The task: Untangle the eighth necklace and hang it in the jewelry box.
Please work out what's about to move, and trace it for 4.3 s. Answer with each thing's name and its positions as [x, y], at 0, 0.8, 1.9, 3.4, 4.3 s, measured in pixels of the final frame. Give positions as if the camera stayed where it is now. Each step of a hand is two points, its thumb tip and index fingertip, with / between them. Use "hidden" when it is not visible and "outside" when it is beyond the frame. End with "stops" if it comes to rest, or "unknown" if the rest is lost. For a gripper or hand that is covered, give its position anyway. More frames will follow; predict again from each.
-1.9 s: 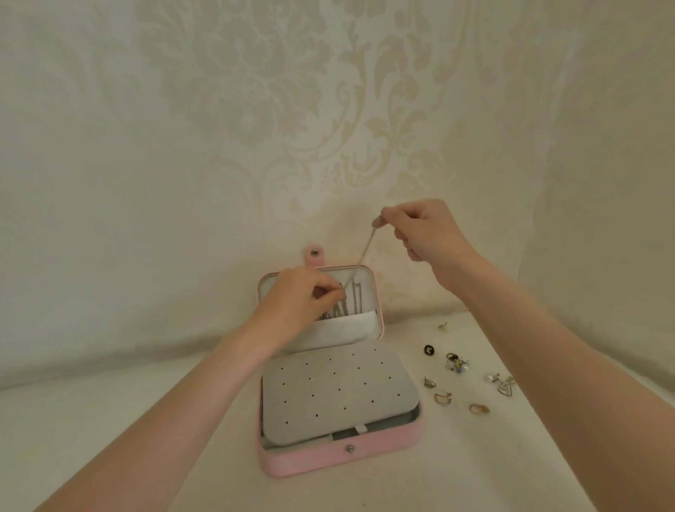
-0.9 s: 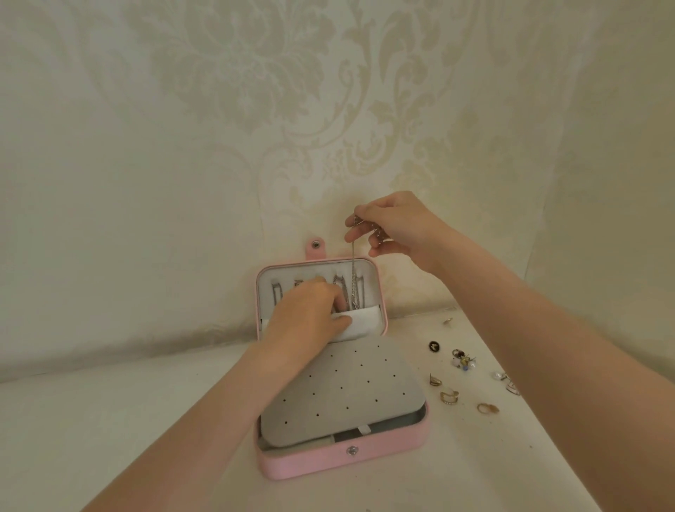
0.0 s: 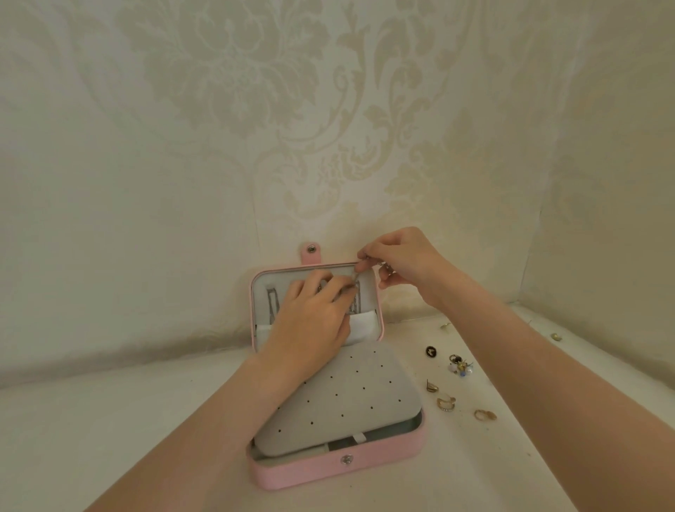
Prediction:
silver chain necklace: [358, 287] [357, 291] [357, 295] [355, 309] [357, 307]
gray perforated earring panel: [336, 398] [336, 398] [336, 398] [336, 398] [344, 385]
left hand: [339, 314]/[349, 297] [338, 314]/[348, 297] [346, 264]/[337, 284] [347, 310]/[347, 309] [318, 428]/[330, 398]
right hand: [366, 251]/[356, 256] [384, 264]/[372, 268] [366, 255]/[381, 274] [366, 300]/[343, 305] [383, 352]/[382, 353]

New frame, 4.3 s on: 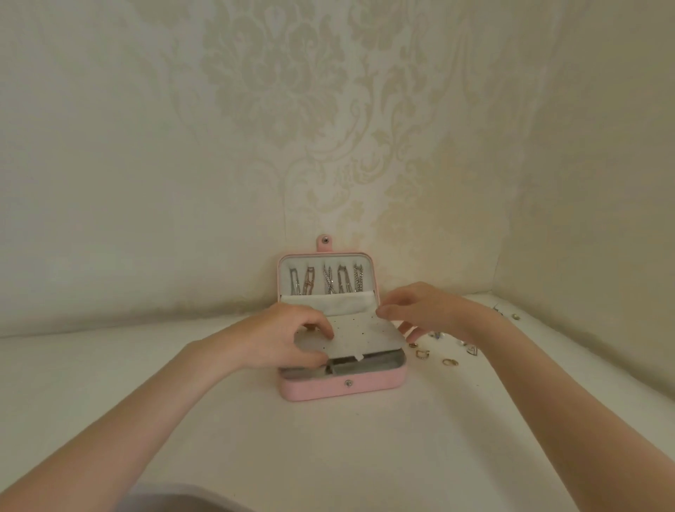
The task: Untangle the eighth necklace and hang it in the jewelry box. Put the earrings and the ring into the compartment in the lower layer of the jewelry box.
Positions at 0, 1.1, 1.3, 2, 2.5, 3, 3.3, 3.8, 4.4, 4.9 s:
pink jewelry box: [340, 354] [344, 341] [346, 345] [343, 344] [350, 346] stops
gray perforated earring panel: [346, 336] [332, 277] stops
gold ring with yellow flower: hidden [297, 325] [297, 325] [299, 327] [330, 329] [315, 364] [314, 366] stops
left hand: [328, 357]/[336, 339] [290, 245]/[299, 257] [294, 250]/[301, 261] [296, 326]/[304, 315] [308, 362]/[321, 316] [305, 364]/[320, 338] [305, 364]/[322, 339] [304, 364]/[321, 335] stops
right hand: [376, 310]/[375, 314] [359, 248]/[357, 258] [359, 248]/[360, 258] [305, 324]/[292, 325] [332, 326]/[327, 327] [318, 364]/[314, 366] [314, 364]/[310, 366] [313, 365]/[310, 364] [336, 313]/[334, 318] [322, 353]/[312, 352]

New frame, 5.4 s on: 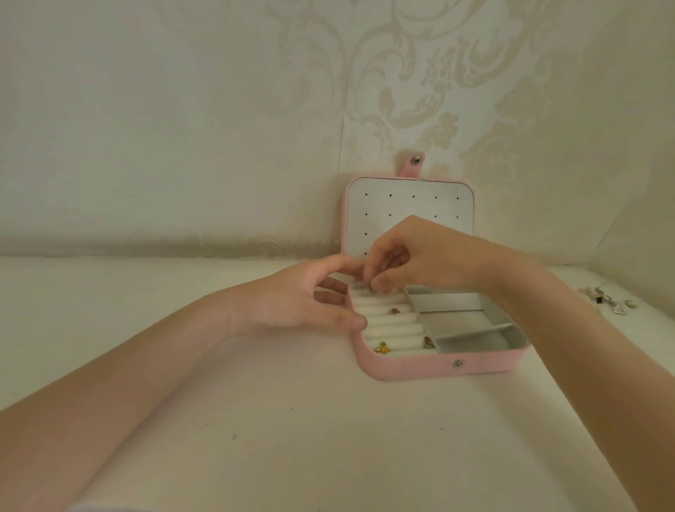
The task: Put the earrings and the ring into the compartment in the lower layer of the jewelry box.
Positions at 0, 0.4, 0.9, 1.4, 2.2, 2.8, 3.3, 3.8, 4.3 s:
silver ring with clear stone: [370, 287] [360, 292] stops
small rose-gold ring: [394, 311] [394, 311] [394, 311] [394, 311] [407, 312] [406, 347] [400, 350] [398, 348] [390, 298]
left hand: [364, 324]/[383, 278] [370, 325]/[381, 250] [365, 315]/[368, 222] [363, 310]/[370, 225] [364, 311]/[371, 231] stops
right hand: [373, 287]/[366, 288] [359, 292]/[351, 297] [355, 293]/[353, 277] [392, 297]/[387, 297] [408, 316]/[402, 314] [406, 353]/[401, 351] [395, 356]/[395, 353] [395, 352]/[398, 349] [386, 295]/[389, 298]

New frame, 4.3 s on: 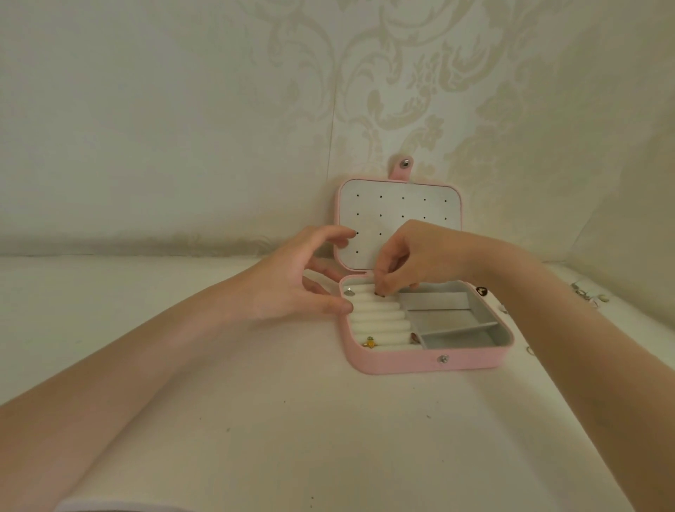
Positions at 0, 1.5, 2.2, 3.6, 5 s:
pink jewelry box: [420, 320] [420, 320] [426, 323] [435, 367] [440, 362]
ring with dark ornament: [415, 338] [415, 338] [417, 342] [391, 324] [392, 321]
left hand: [354, 308]/[361, 230] [354, 308]/[361, 230] [377, 301]/[393, 284] [396, 334]/[409, 292] [394, 332]/[415, 280]
right hand: [374, 291]/[377, 294] [370, 285]/[368, 284] [412, 344]/[408, 342] [388, 307]/[401, 306] [392, 315]/[386, 317]

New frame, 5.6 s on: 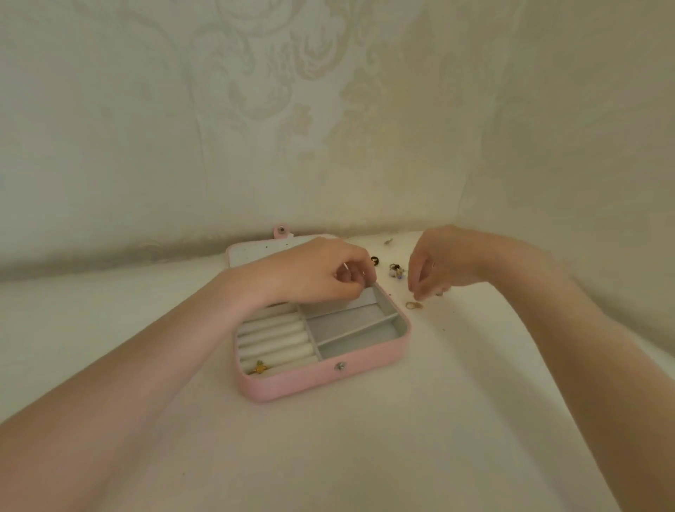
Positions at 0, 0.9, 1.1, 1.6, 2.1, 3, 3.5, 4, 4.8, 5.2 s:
gold hoop ring: [415, 305] [364, 276] [359, 278] [362, 313] stops
pearl earrings: [397, 273] [397, 273] [397, 273] [397, 273] [394, 273] [387, 254] [365, 319] stops
round black earring: [374, 261] [374, 261] [374, 261] [374, 261] [374, 261] [374, 261] [374, 261] [328, 246] [242, 319] [241, 324]
left hand: [358, 282]/[376, 283] [363, 280]/[366, 263] [359, 282]/[371, 272] [360, 285]/[373, 290] [355, 278]/[368, 284] [354, 273]/[366, 277] [347, 270]/[356, 275] [276, 253]/[284, 256] [246, 319]/[233, 322] [247, 315]/[243, 320]
right hand: [416, 298]/[411, 298] [361, 265]/[365, 277] [377, 252]/[377, 263] [429, 285]/[421, 284] [405, 275]/[396, 275] [387, 255]/[381, 251] [381, 248]/[373, 243] [327, 244]/[321, 239] [243, 314]/[260, 321] [243, 316]/[260, 321]

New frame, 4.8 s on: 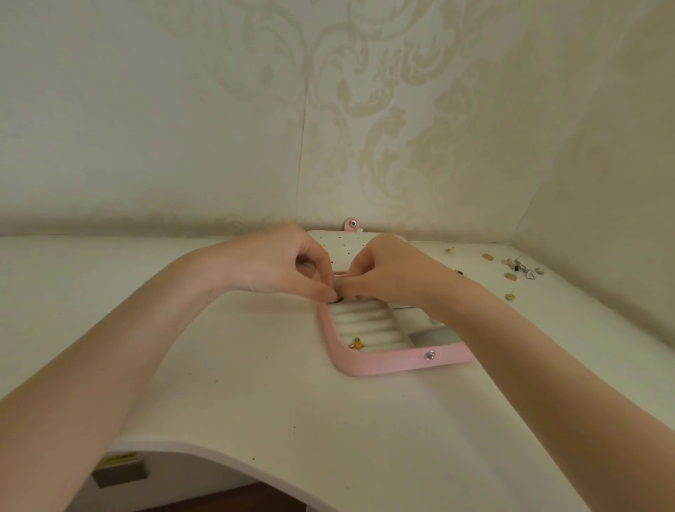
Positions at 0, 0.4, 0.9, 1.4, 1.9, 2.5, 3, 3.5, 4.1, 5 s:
earring with black dangling charm: [459, 274] [459, 274] [459, 274] [459, 274] [456, 278] [381, 252] [364, 258] [442, 295] [448, 313] hidden
left hand: [340, 299]/[330, 299] [337, 295]/[336, 299] [351, 303]/[349, 299] [352, 303]/[350, 299] [354, 303]/[353, 298] [356, 242]/[360, 238] [361, 263]/[370, 252] [416, 258]/[427, 260] [458, 342]/[440, 326] [430, 332]/[426, 324]
right hand: [333, 295]/[349, 303] [331, 297]/[352, 303] [458, 257]/[443, 258] [481, 240]/[465, 237] [464, 272]/[455, 275] [385, 242]/[378, 232] [373, 258]/[363, 244] [445, 283]/[432, 282] [480, 294]/[477, 292] [455, 321]/[454, 318]

